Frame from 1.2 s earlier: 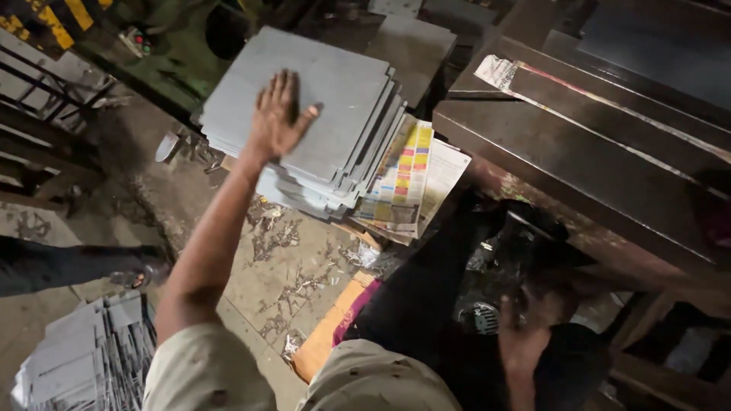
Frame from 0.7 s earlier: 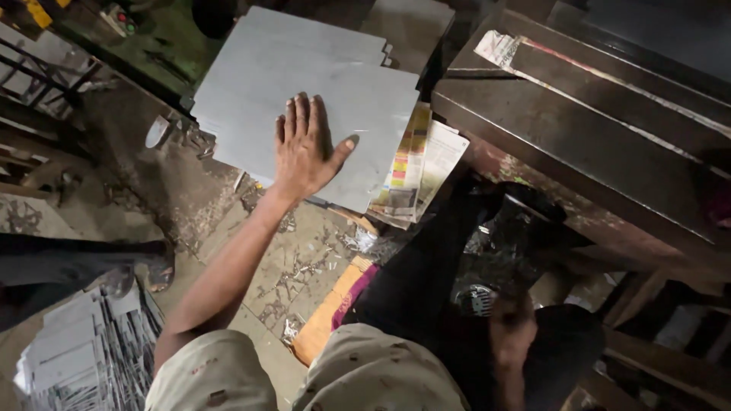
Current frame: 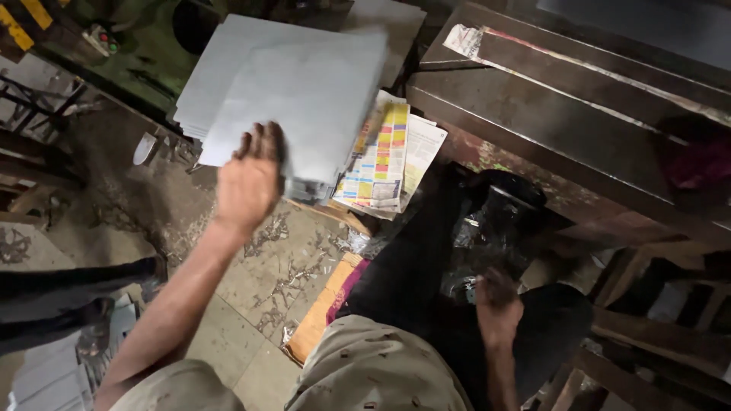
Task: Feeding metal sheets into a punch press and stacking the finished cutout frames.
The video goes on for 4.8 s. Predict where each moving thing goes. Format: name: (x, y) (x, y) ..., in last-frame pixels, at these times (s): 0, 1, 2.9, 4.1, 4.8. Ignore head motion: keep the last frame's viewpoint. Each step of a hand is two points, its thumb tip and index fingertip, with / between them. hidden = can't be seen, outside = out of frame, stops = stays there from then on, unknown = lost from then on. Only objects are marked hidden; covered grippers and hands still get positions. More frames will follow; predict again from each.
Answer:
solid gray metal sheet: (297, 105) (412, 190) (680, 25) stops
gray metal frame with rectangular cutout: (651, 23) (651, 23) (537, 320) outside hidden
left hand: (266, 152)/(265, 123) (364, 208)/(369, 205) (528, 177)/(542, 181) (471, 252)/(475, 251) (474, 264)/(480, 258)
right hand: (482, 279)/(492, 271) (653, 70)/(610, 86) (507, 398)/(524, 388) outside (624, 384)/(650, 386)

